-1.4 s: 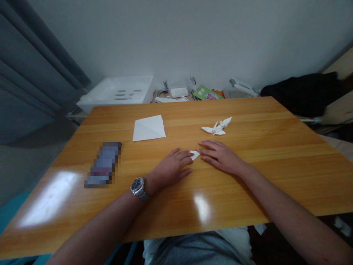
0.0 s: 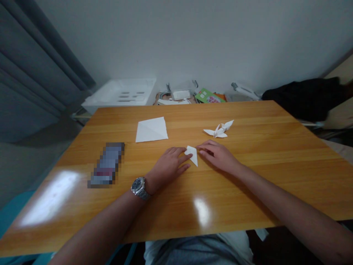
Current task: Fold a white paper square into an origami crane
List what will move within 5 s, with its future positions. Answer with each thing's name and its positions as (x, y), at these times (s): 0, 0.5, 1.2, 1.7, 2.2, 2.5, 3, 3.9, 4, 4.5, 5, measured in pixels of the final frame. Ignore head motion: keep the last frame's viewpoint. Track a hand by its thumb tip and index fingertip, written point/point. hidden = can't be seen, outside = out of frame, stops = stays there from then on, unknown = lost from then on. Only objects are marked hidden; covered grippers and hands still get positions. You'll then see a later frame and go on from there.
left hand: (189, 165)/(192, 155) (189, 161)/(190, 153) (187, 158)/(188, 152) (191, 156)/(190, 153) (191, 155)/(189, 155) (191, 155)/(189, 153) stops
right hand: (201, 151)/(195, 149) (195, 153)/(194, 149) (194, 156)/(194, 151) (195, 154)/(195, 150) (194, 154)/(196, 155) (194, 155)/(196, 156) (195, 152)/(197, 154) (195, 154)/(195, 154) (195, 153)/(195, 154) (195, 153)/(194, 156) (195, 154)/(194, 157)

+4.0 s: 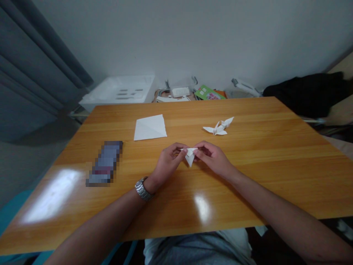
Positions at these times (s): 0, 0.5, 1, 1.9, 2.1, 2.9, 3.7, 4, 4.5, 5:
left hand: (188, 150)/(188, 150) (189, 151)/(188, 151) (189, 151)/(187, 152) (190, 154)/(189, 155) (190, 154)/(190, 155) (186, 150)/(189, 149) (185, 154)/(186, 148) (188, 161)/(185, 153) stops
right hand: (194, 151)/(194, 152) (194, 151)/(193, 154) (194, 151)/(193, 155) (192, 154)/(193, 158) (193, 153)/(194, 158) (196, 150)/(194, 157) (194, 157)/(192, 154) (194, 155)/(194, 156) (196, 151)/(195, 151) (195, 159)/(191, 154)

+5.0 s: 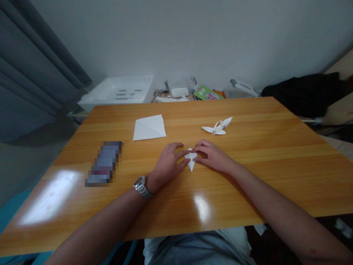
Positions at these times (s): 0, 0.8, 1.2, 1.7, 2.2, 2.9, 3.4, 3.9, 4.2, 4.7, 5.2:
right hand: (195, 159)/(191, 154) (195, 158)/(189, 154) (196, 155)/(196, 156) (198, 158)/(195, 159) (197, 166)/(194, 163) (197, 165)/(195, 164) (197, 164)/(194, 163) (196, 164)/(194, 164) (194, 162)/(194, 164) (195, 157)/(192, 157) (194, 151)/(193, 153)

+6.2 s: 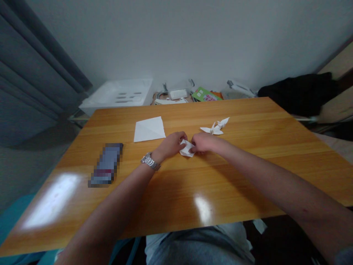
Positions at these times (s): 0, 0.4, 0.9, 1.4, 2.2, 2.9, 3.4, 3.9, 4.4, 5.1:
partly folded white origami paper: (187, 148) (190, 153) (191, 154) (188, 153) (189, 158) (189, 158) (190, 157) (191, 156) (192, 157) (194, 160)
left hand: (185, 145)/(187, 141) (186, 149)/(182, 148) (184, 150)/(181, 149) (183, 150)/(185, 149) (187, 152)/(189, 151) (186, 152)/(189, 152) (188, 156)/(191, 151) (191, 158)/(192, 150) (191, 150)/(189, 152) (192, 152)/(191, 155)

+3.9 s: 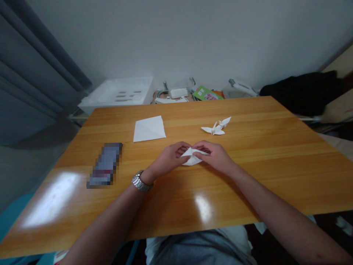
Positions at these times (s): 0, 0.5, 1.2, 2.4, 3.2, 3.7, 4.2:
left hand: (191, 158)/(192, 150) (192, 151)/(189, 152) (193, 153)/(192, 155) (192, 155)/(190, 158) (194, 155)/(192, 149) (187, 149)/(189, 148) (189, 149)/(190, 148)
right hand: (194, 154)/(192, 150) (196, 152)/(196, 149) (198, 151)/(197, 153) (197, 154)/(195, 157) (197, 151)/(198, 155) (196, 152)/(196, 154) (195, 154)/(195, 159)

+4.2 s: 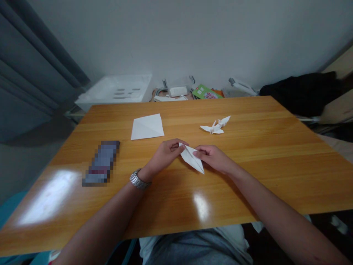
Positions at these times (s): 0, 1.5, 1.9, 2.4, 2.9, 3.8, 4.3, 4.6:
left hand: (187, 147)/(188, 146) (188, 145)/(189, 147) (186, 143)/(189, 148) (192, 152)/(190, 151) (190, 149)/(188, 151) (191, 153)/(192, 154) (190, 156)/(189, 158) (190, 156)/(189, 158)

